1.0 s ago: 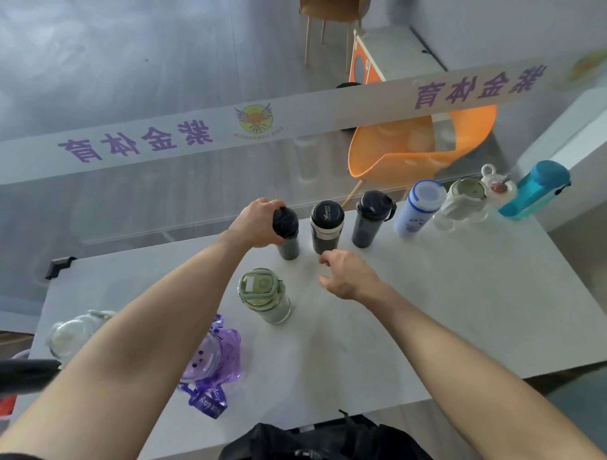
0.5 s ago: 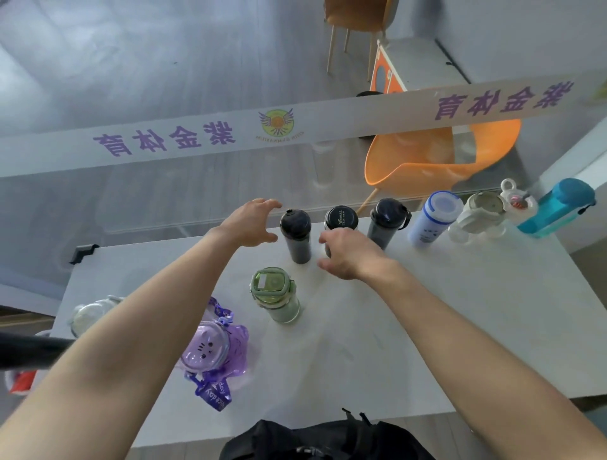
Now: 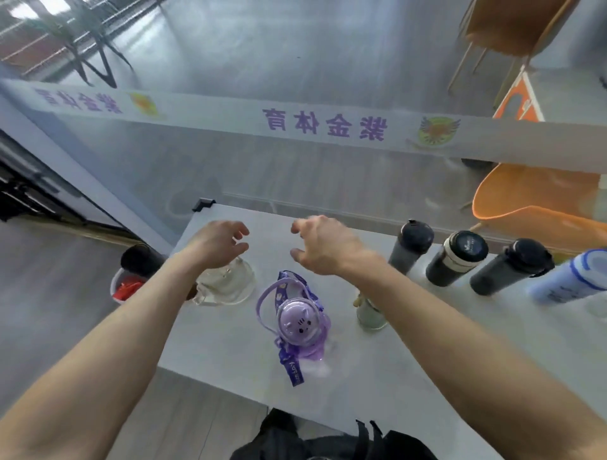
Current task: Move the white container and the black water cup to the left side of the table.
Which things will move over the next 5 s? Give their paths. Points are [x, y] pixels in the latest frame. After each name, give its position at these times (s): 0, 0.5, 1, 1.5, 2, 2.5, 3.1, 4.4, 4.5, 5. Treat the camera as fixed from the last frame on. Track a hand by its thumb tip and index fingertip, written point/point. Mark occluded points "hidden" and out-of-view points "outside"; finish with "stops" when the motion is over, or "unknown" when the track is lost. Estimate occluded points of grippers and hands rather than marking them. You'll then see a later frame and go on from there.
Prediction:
slim black thermos: [147, 264] [177, 277] [209, 233] [287, 221] [308, 226] [317, 230] [315, 229] [305, 221] stops
white jug with handle: [224, 282] [205, 276] [229, 235] [340, 239] [354, 244] [353, 244] [363, 240] stops
purple bottle with strap: [303, 326] [303, 326] [303, 326] [303, 326] [303, 326] [303, 326] [303, 326] [264, 299] [249, 287] [232, 245]
green water bottle: [371, 313] [371, 313] [371, 313] [371, 313] [371, 313] [371, 313] [371, 313] [305, 265] [291, 259] [266, 226]
left hand: [247, 243]/[247, 235] [157, 286]/[159, 253] [192, 240]/[188, 211] [277, 228]/[276, 201] [302, 230]/[305, 204] [314, 233]/[319, 207] [310, 236]/[314, 192] [250, 328]/[267, 271] [236, 313]/[249, 260] [222, 264]/[225, 220]
right hand: [293, 248]/[298, 230] [197, 291]/[217, 236] [218, 247]/[247, 210] [322, 249]/[348, 215] [336, 244]/[373, 217] [350, 232]/[367, 218] [345, 271]/[380, 257] [294, 263]/[312, 238] [280, 256]/[298, 229] [258, 223]/[273, 205]

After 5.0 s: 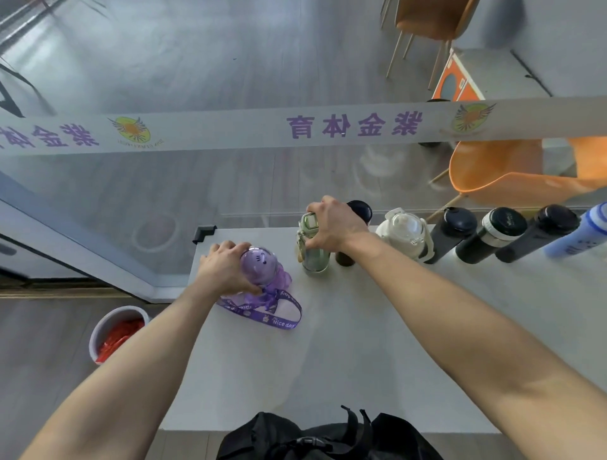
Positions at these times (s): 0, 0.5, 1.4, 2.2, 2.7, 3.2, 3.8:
purple bottle with strap: [263, 270] [267, 248] [264, 245] stops
green water bottle: [313, 244] [307, 232] [306, 231] [306, 231] [308, 226] stops
left hand: [268, 296]/[252, 246] [270, 270]/[254, 224] [257, 267]/[256, 214] [263, 256]/[260, 210] [264, 250]/[254, 211] [264, 251]/[265, 212] [240, 282]/[237, 270]
right hand: [304, 242]/[312, 220] [300, 231]/[312, 210] [293, 235]/[314, 213] [298, 233]/[314, 209] [284, 236]/[295, 233] [315, 300]/[321, 293] [314, 305]/[320, 298]

